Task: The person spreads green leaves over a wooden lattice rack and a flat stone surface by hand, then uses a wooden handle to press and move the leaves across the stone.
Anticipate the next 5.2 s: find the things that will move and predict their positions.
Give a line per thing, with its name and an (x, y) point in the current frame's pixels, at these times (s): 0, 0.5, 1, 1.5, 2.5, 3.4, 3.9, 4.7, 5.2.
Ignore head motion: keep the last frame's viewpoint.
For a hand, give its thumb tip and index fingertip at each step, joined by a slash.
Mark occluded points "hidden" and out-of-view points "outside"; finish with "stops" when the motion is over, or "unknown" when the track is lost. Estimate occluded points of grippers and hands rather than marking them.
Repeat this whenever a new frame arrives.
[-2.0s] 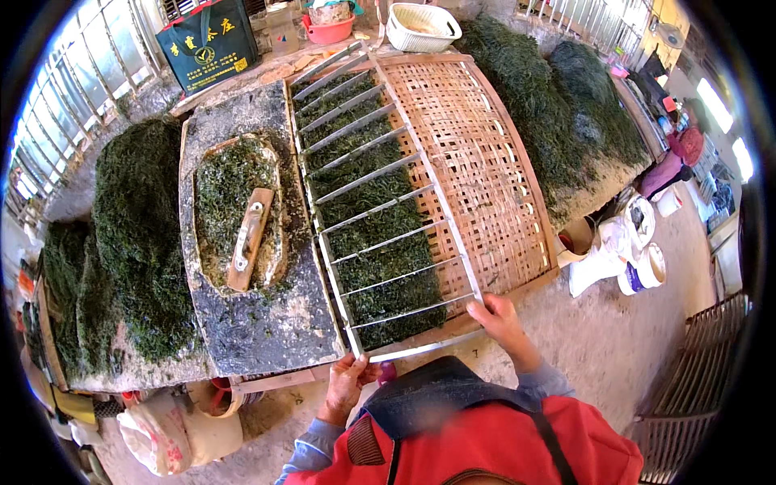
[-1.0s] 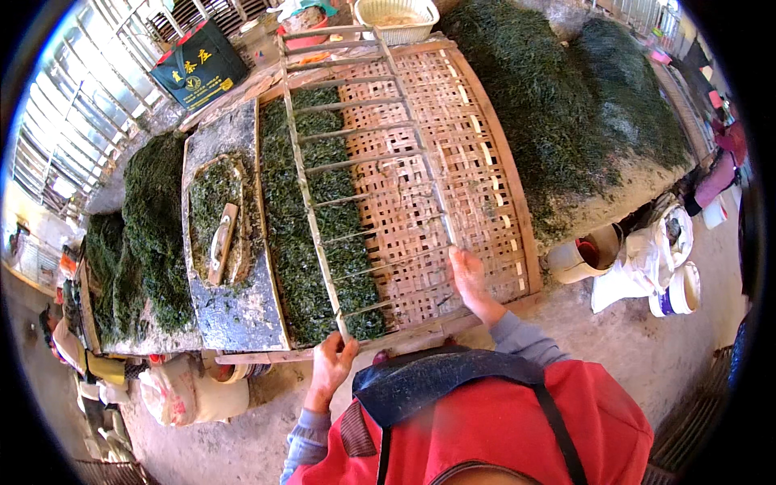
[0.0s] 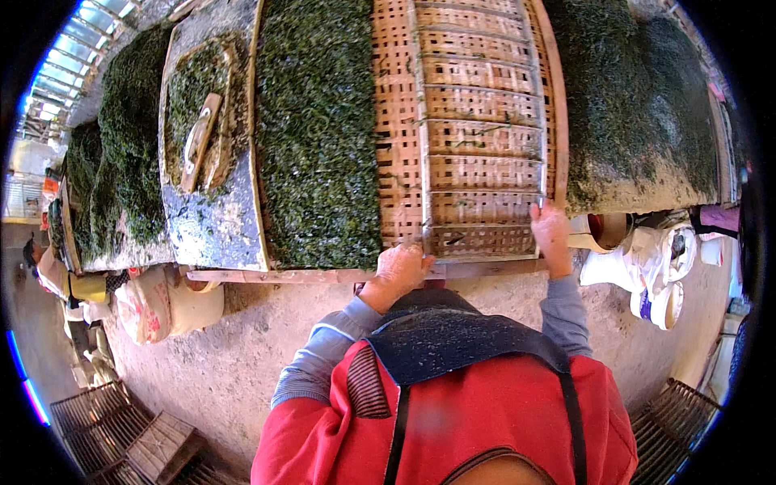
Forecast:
ladder-like metal divider frame: (481, 103) (479, 104) (479, 104) (479, 104) (479, 104) (479, 104) (475, 105) (485, 87) (494, 58)
flat gray speckled board with scrap tray: (209, 127) (221, 133) (217, 129) (251, 126) (317, 114) (291, 82) stops
left hand: (429, 257)/(414, 258) (184, 226)/(172, 230) (167, 222)/(179, 233) (174, 221)/(195, 208) (235, 189)/(242, 193) (287, 158)/(281, 162) (431, 263)/(443, 233) (430, 250)/(442, 226) (466, 48)/(451, 24)
right hand: (535, 204)/(543, 208) (304, 248)/(302, 226) (258, 241)/(267, 232) (318, 155)/(325, 183) (400, 174)/(402, 196) (562, 242)/(563, 238) (523, 232)/(530, 230) (540, 208)/(546, 210) (535, 95)/(535, 69)

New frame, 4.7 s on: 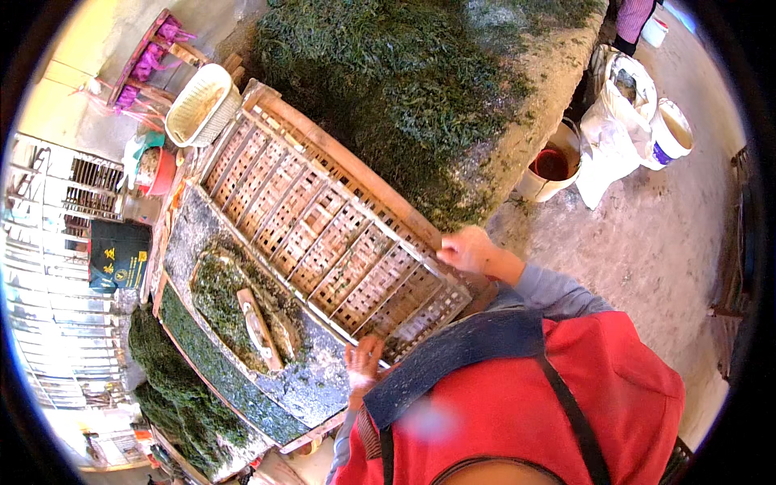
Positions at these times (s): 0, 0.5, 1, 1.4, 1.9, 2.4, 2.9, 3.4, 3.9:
bunch of dark green leaves: hidden hidden hidden hidden hidden hidden hidden (397, 103) (309, 7)
left hand: (388, 358)/(380, 341) (288, 213)/(266, 206) (289, 213)/(272, 205) (293, 210)/(273, 202) (289, 211)/(272, 205) (290, 209)/(274, 203) (290, 213)/(273, 205) (291, 209)/(274, 203) (220, 37)/(261, 18)
right hand: (444, 259)/(454, 252) (370, 169)/(351, 150) (377, 146)/(370, 139) (382, 99)/(368, 70) (423, 163)/(409, 144) (374, 187)/(352, 174) (421, 96)/(411, 62) (411, 113)/(391, 97) outside

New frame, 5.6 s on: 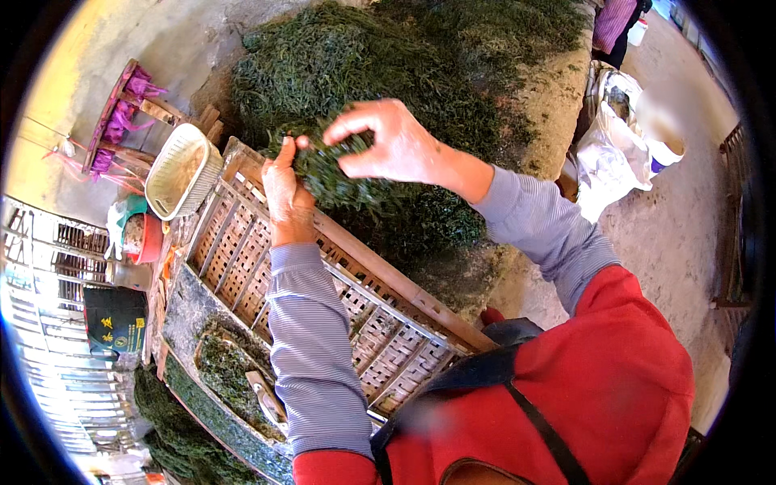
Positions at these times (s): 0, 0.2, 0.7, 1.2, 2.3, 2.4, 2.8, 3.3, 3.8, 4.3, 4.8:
bunch of dark green leaves: (342, 170) (331, 147) (360, 205) (371, 255) (333, 218) (314, 209) (251, 191) (224, 205) (221, 219) (215, 238) (210, 240)
left hand: (300, 142)/(307, 141) (328, 153)/(359, 140) (345, 173)/(353, 179) (354, 224)/(370, 215) (318, 185)/(321, 191) (296, 179)/(298, 184) (253, 209)/(248, 206) (214, 226)/(212, 229) (218, 224)/(222, 228) (186, 278)/(187, 276) (196, 270)/(189, 266)
right hand: (352, 164)/(335, 145) (316, 117)/(310, 100) (376, 233)/(380, 215) (347, 217)/(348, 213) (361, 222)/(355, 205) (355, 217)/(360, 206) (258, 146)/(252, 159) (233, 147)/(227, 151) (212, 201)/(216, 205) (220, 221)/(237, 207) (222, 214)/(236, 203)

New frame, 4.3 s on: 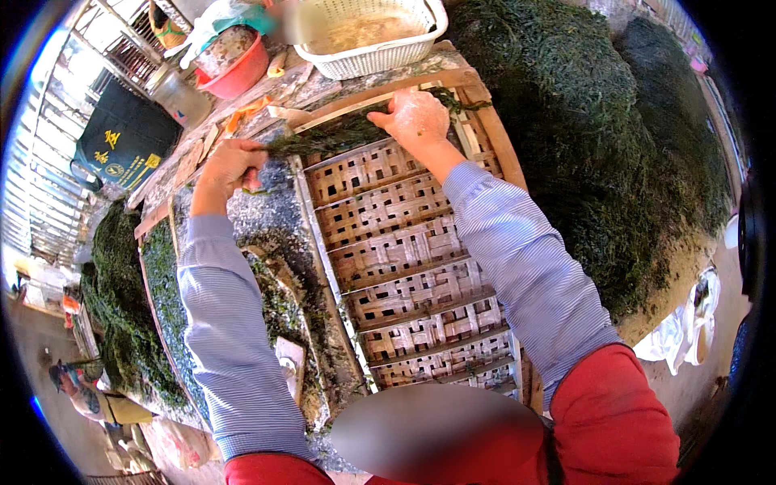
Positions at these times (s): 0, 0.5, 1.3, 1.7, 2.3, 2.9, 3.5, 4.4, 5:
bunch of dark green leaves: (346, 133) (337, 138) (338, 137) (353, 133) (348, 134) (342, 134) (349, 131) (360, 128) (361, 127)
left hand: (260, 154)/(263, 152) (299, 158)/(291, 144) (187, 203)/(189, 189) (304, 145)/(316, 136) (329, 168)/(322, 139) (278, 173)/(278, 156) (296, 158)/(312, 144) (340, 134)/(341, 133) (352, 147)/(334, 135)
right hand: (372, 119)/(404, 121) (378, 114)/(406, 116) (369, 117)/(396, 110) (372, 120)/(397, 116) (374, 114)/(399, 111) (372, 116)/(395, 112) (373, 115)/(392, 115) (374, 115)/(395, 112) (241, 288)/(227, 283)

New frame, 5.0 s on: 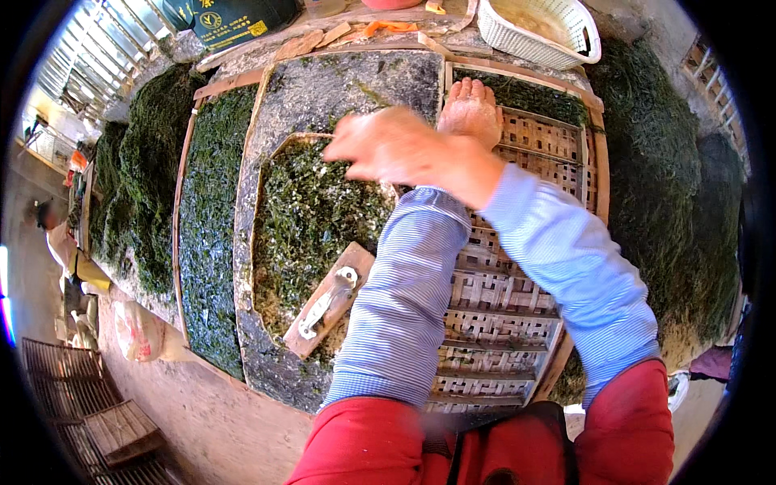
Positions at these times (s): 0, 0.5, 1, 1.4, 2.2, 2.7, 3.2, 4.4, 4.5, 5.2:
wooden press block with handle: (329, 299) (329, 299) (329, 299) (329, 299) (329, 299) (329, 299) (329, 299) (332, 275) (383, 219) (521, 86)
left hand: (496, 107)/(482, 89) (505, 119)/(507, 93) (499, 109)/(496, 91) (500, 113)/(492, 105) (494, 118)/(503, 96) (549, 128)/(565, 110) (550, 137)/(557, 119) (317, 292)/(308, 276) (352, 242)/(348, 222) (487, 86)/(479, 58)
right hand: (349, 169)/(334, 159) (368, 120)/(367, 112) (545, 115)/(554, 118) (348, 164)/(346, 145) (559, 113)/(553, 113) (592, 136)/(605, 114) (575, 82)/(575, 69) (538, 111)/(545, 91) (563, 107)/(575, 90) (524, 98)/(547, 80)

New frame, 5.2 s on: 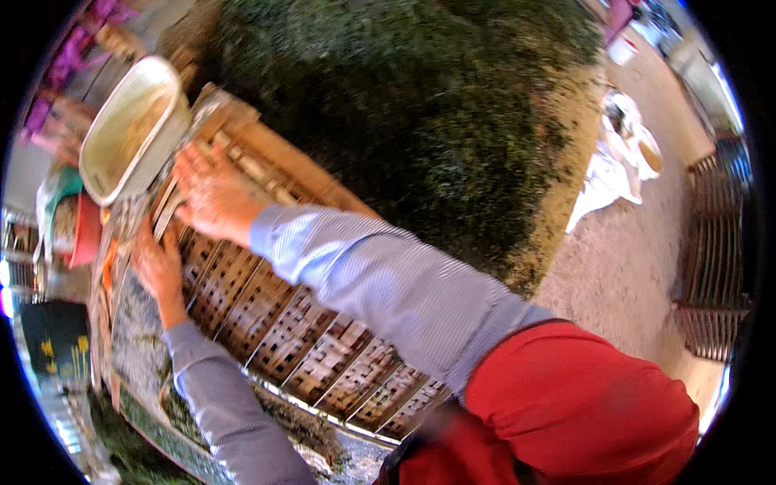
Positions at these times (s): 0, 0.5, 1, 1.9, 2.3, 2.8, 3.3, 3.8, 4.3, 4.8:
wooden press block with handle: (167, 209) (183, 192) (187, 217) stops
bunch of dark green leaves: hidden hidden (461, 144) (357, 56) (371, 141) (469, 138) (437, 113) (400, 153) (484, 129) (477, 207)
left hand: (169, 225)/(147, 214) (170, 217)/(146, 204) (295, 127)/(302, 113) (298, 3)/(356, 29) (335, 92)/(350, 96) (450, 143)/(479, 140) (419, 45)/(423, 50) (358, 89)/(366, 91) (471, 129)/(491, 128) (478, 143)/(483, 161)
right hand: (180, 209)/(179, 163) (453, 203)/(436, 145) (481, 154)/(465, 118) (427, 174)/(417, 164) (467, 133)/(449, 98) (472, 87)/(455, 63) (488, 213)/(463, 189) (507, 136)/(492, 90) (488, 59)/(475, 17) (507, 200)/(492, 214)

